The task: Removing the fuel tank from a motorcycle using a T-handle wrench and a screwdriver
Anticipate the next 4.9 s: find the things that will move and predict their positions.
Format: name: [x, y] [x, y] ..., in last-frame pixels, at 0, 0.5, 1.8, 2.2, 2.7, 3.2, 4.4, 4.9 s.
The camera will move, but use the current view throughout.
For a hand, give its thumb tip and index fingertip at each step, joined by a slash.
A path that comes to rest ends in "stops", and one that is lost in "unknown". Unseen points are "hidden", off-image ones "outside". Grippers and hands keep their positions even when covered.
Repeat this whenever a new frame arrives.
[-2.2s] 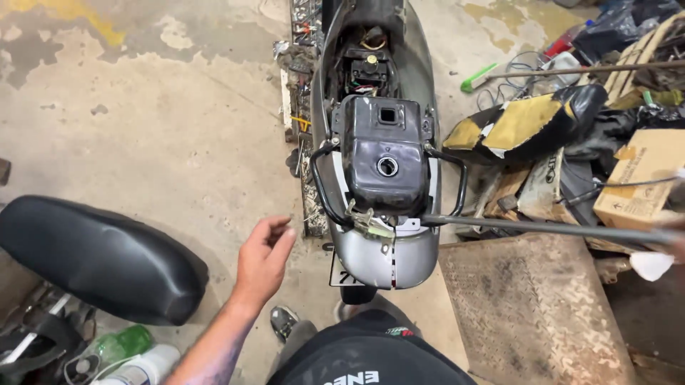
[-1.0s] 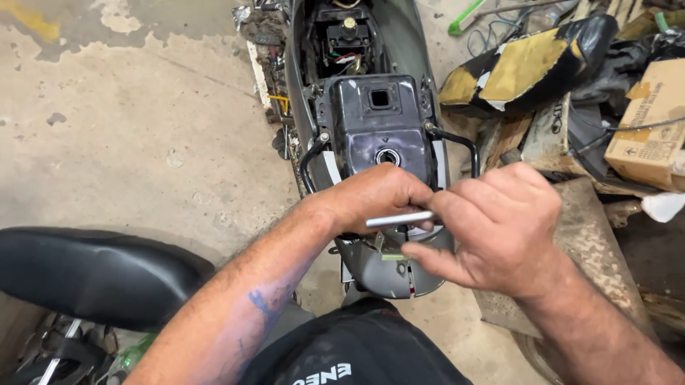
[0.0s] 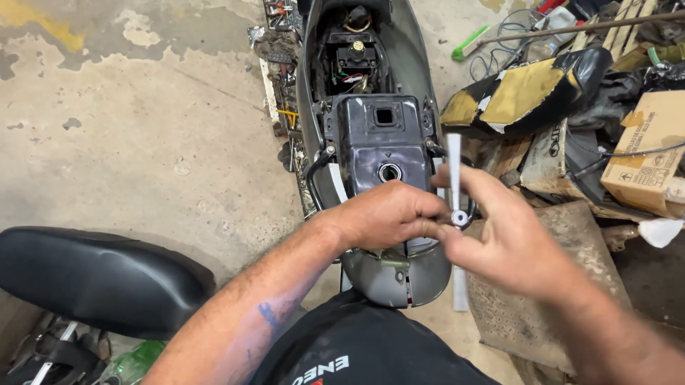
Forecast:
steel T-handle wrench: [457, 218] [440, 196] [454, 194] [468, 195] [452, 185] [444, 192] [437, 182] [428, 136]
left hand: [446, 237]/[446, 231] [435, 217]/[433, 221] [432, 221]/[442, 223] [436, 213]/[452, 215] [440, 212]/[447, 204] [441, 225]/[418, 206] [408, 197]/[418, 196] [401, 158]/[410, 157]
right hand: [442, 231]/[437, 170] [518, 299]/[495, 264] [457, 282]/[414, 208] [626, 138]/[571, 160] [430, 233]/[434, 225] [400, 221]/[417, 224] [378, 222]/[393, 218] [381, 218]/[392, 221]

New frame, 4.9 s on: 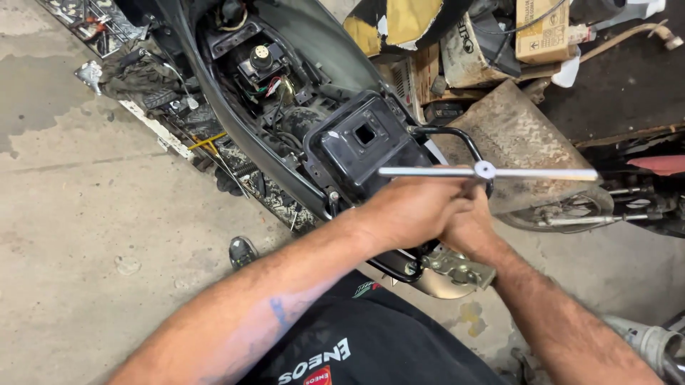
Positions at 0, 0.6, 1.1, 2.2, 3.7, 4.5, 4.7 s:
steel T-handle wrench: [482, 174] [245, 229] [193, 261] [211, 293] [218, 300] [219, 277] [238, 291]
left hand: [472, 210]/[472, 199] [328, 242]/[335, 229] [255, 269]/[254, 262] [254, 300]/[257, 294] [223, 300]/[232, 294] [216, 255]/[216, 251] [242, 271]/[241, 270]
right hand: [420, 227]/[428, 221] [425, 221]/[439, 229] [430, 225]/[440, 233] [414, 230]/[436, 230] [429, 223]/[439, 229] [380, 274]/[366, 276] [342, 297]/[337, 303]

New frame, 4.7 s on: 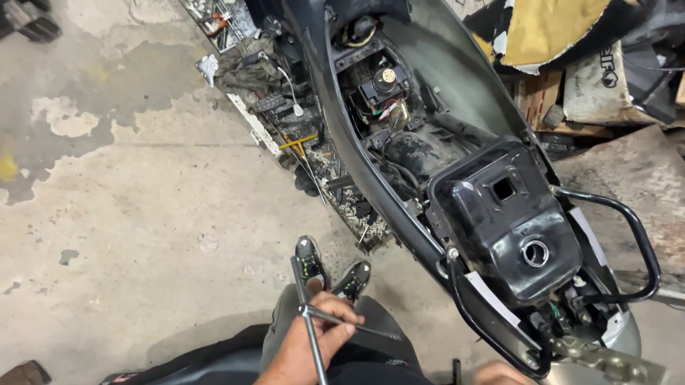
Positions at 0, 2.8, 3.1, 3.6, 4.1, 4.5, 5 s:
steel T-handle wrench: [323, 317] [318, 171] [318, 171] [318, 171] hidden hidden hidden
brass-colored seat latch bracket: [599, 360] [599, 360] [599, 360] [599, 360] [592, 290] [577, 292] [590, 313]
left hand: [356, 325]/[356, 323] [260, 299]/[246, 297] [268, 287]/[258, 280] [344, 273]/[343, 264] [472, 247]/[514, 204] [503, 245]/[539, 239] [551, 271]/[569, 248]
right hand: [462, 383]/[451, 384] [352, 222]/[352, 224] [341, 271]/[342, 272] outside/[445, 368] [633, 312]/[649, 294] [599, 284]/[621, 275] [636, 324]/[644, 313]

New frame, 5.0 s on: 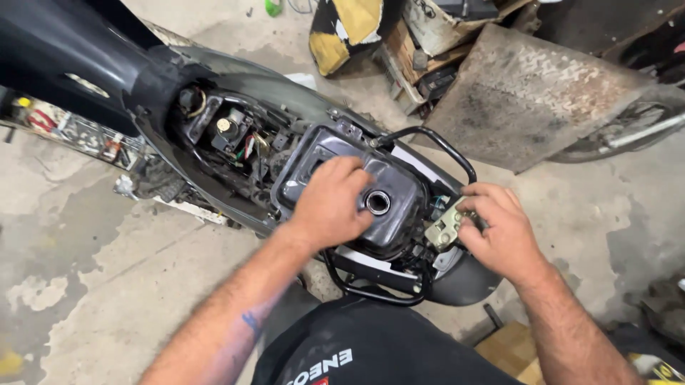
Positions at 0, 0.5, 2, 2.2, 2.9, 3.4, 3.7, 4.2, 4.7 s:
black metal fuel tank: [353, 192] [356, 184] [284, 142] [277, 131] [286, 117] [296, 105] [302, 99] [266, 124] [260, 138]
left hand: [369, 218]/[371, 192] [413, 242]/[384, 218] [275, 161]/[255, 166] [258, 130]/[245, 148] [276, 92]/[269, 114] [295, 81]/[283, 97] [318, 74]/[298, 88] [261, 115]/[254, 87] [264, 198]/[245, 136]
right hand: [461, 220]/[459, 208] [459, 210]/[461, 207] [460, 212]/[461, 203] [466, 214]/[464, 194] [404, 224]/[405, 203] [285, 179]/[286, 186] [296, 183]/[293, 193] [293, 186]/[292, 195] [297, 186]/[297, 187]

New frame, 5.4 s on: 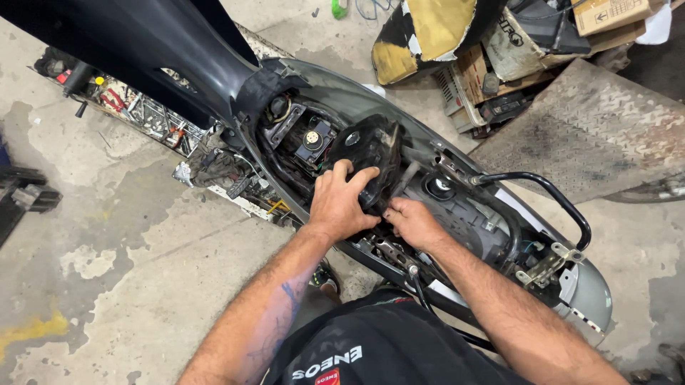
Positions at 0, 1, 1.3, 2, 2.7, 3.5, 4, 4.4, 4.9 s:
left hand: [378, 222]/[375, 170] [380, 220]/[384, 170] [384, 216]/[388, 169] [375, 217]/[377, 168] [367, 216]/[367, 169] [366, 216]/[363, 167] [361, 218]/[358, 170] stops
right hand: [383, 211]/[384, 218] [384, 212]/[385, 213] [387, 211]/[388, 212] [383, 206]/[379, 210] [379, 207]/[381, 211] [378, 212]/[383, 216] [378, 215]/[382, 219] [372, 208]/[370, 208] [371, 206]/[367, 209]

